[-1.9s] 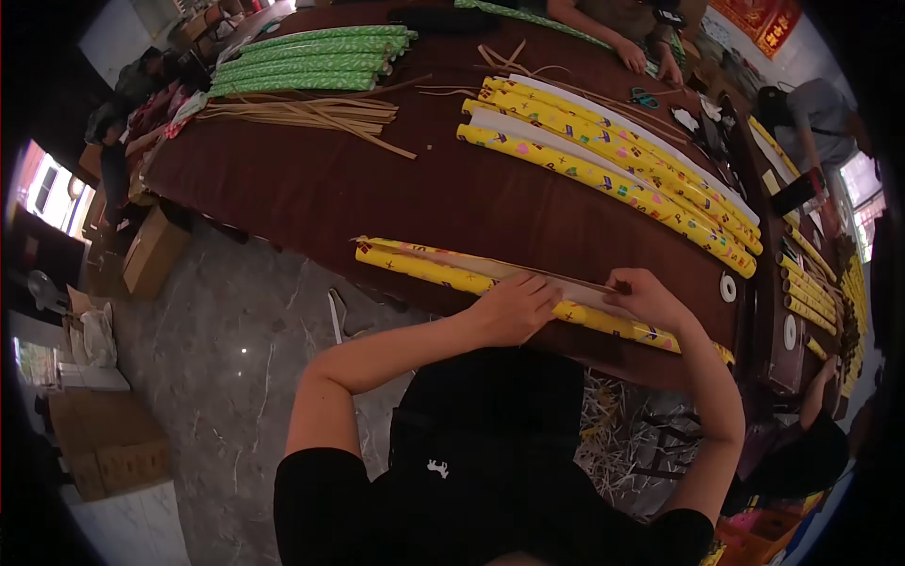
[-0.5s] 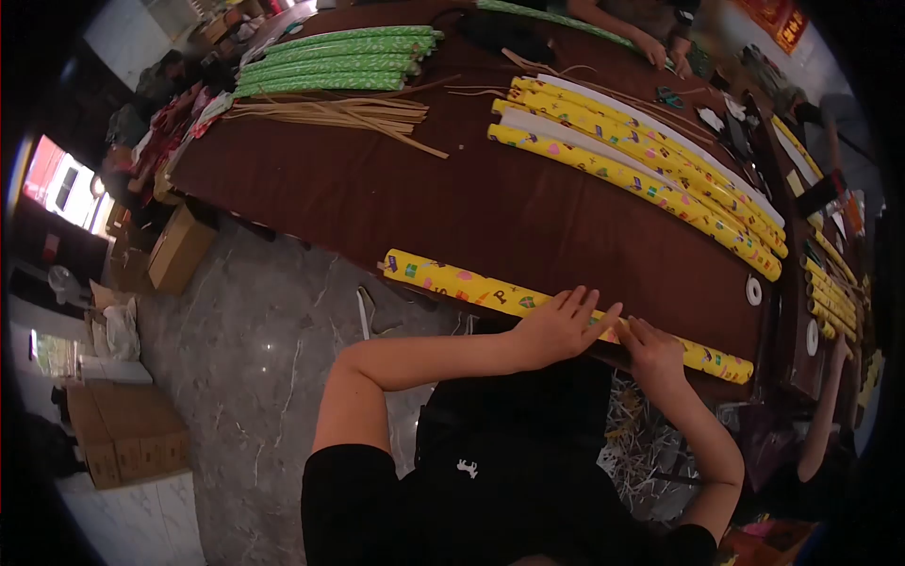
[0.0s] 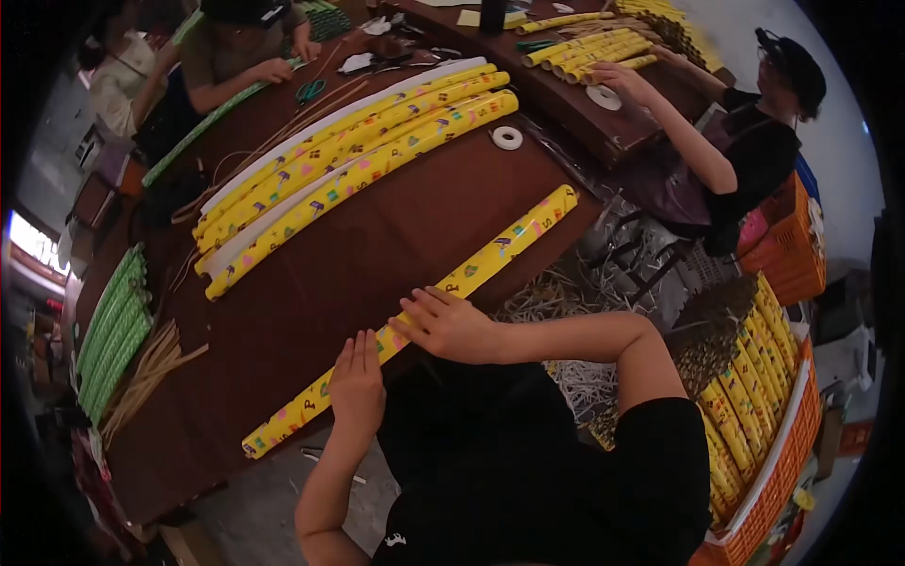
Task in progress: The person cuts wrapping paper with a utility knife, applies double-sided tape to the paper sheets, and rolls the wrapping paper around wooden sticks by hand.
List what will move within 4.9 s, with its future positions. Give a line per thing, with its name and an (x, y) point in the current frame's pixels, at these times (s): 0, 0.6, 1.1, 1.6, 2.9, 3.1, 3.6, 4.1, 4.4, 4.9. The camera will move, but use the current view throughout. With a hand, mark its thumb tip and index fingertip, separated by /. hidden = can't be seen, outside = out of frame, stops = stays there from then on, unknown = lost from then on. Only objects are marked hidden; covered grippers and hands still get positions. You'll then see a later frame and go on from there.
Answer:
yellow patterned wrapping paper roll with wooden stick: (421, 314) (434, 294) (439, 290) (434, 292) (431, 297) (429, 298) (391, 328) (367, 339) stops
right hand: (422, 334)/(394, 318) (541, 221)/(542, 210) (575, 195)/(578, 193) (572, 185)/(571, 198) (556, 221)/(544, 205) (558, 219)/(547, 201) (556, 213)/(543, 201) (552, 218)/(533, 196) (486, 270)/(451, 256) (479, 271)/(442, 273)

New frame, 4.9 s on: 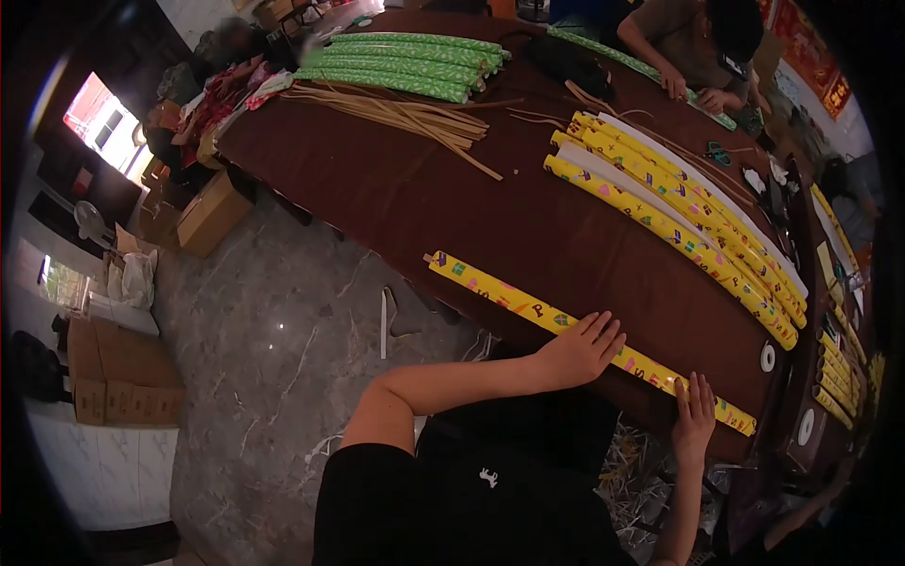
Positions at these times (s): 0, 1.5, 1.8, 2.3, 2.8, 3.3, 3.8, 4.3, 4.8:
yellow patterned wrapping paper roll with wooden stick: (601, 342) (609, 347) (626, 357) (653, 372) (663, 375) (674, 385) (654, 371) (647, 366) (668, 378)
left hand: (601, 359)/(619, 334) (601, 356)/(622, 332) (600, 352)/(625, 333) (610, 367)/(629, 338) (621, 349)/(630, 318) (621, 348)/(632, 316) unknown
right hand: (689, 405)/(681, 379) (633, 376)/(631, 348) (631, 380)/(633, 351) (626, 381)/(633, 353) (623, 378)/(631, 352) (754, 439)/(756, 440) (752, 436)/(752, 437) stops

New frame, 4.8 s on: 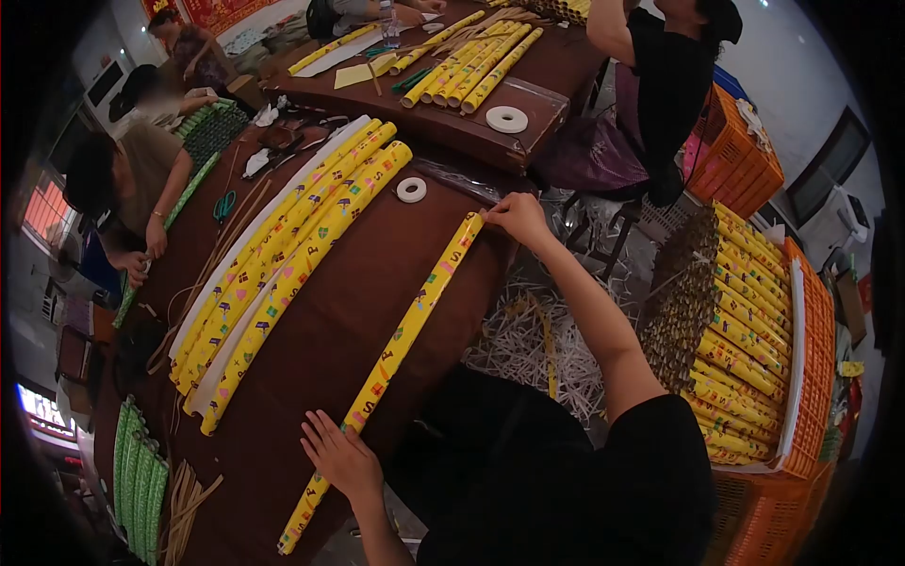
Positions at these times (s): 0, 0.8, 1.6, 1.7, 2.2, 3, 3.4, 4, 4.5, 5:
yellow patterned wrapping paper roll with wooden stick: (385, 368) (382, 373) (380, 376) (378, 377) (374, 385) (371, 384) (370, 383) (354, 416) (344, 430) (345, 424)
right hand: (481, 213)/(491, 214) (481, 215)/(490, 215) (477, 214)/(489, 219) (479, 214)/(494, 214) (396, 382)/(361, 353) (477, 239)/(473, 202) (381, 337)/(369, 303) (384, 330)/(381, 309) (385, 329)/(375, 303) (369, 366)/(352, 329)

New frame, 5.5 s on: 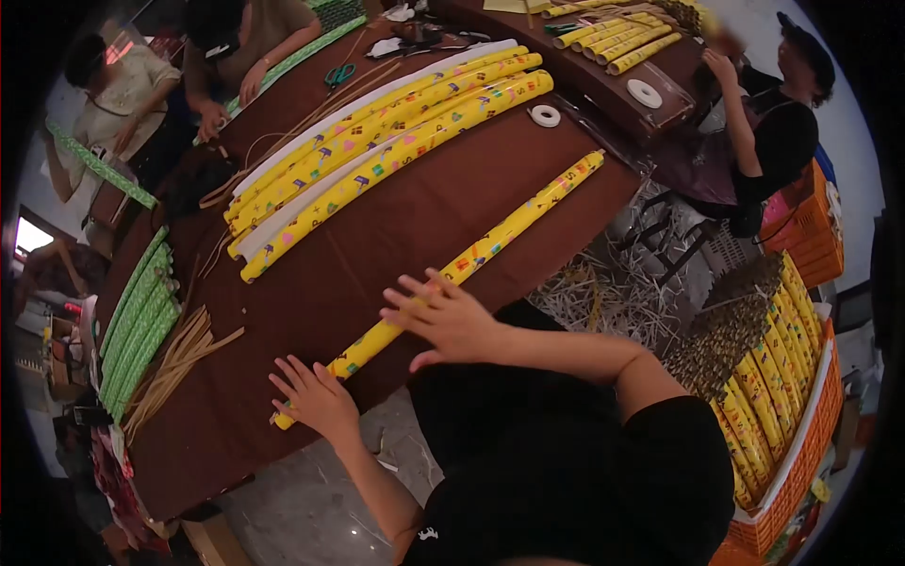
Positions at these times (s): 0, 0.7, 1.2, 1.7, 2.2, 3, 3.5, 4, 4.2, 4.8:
yellow patterned wrapping paper roll with wooden stick: (445, 280) (579, 224) (603, 238) (732, 84) (659, 31) (634, 48) (638, 49) (666, 47) stops
left hand: (316, 366)/(288, 357) (338, 358)/(306, 338) (246, 224)/(247, 175) (521, 245)/(531, 217) (477, 227)/(473, 204) (481, 223)/(481, 200) (361, 311)/(331, 254) outside outside unknown
right hand: (413, 367)/(390, 310) (581, 208)/(569, 183) (630, 330)/(633, 301) (616, 224)/(621, 213) (588, 64)/(594, 73) (605, 44)/(626, 56) (600, 40)/(615, 45) (485, 96)/(486, 82) (455, 125)/(453, 108) (419, 166)/(393, 136)

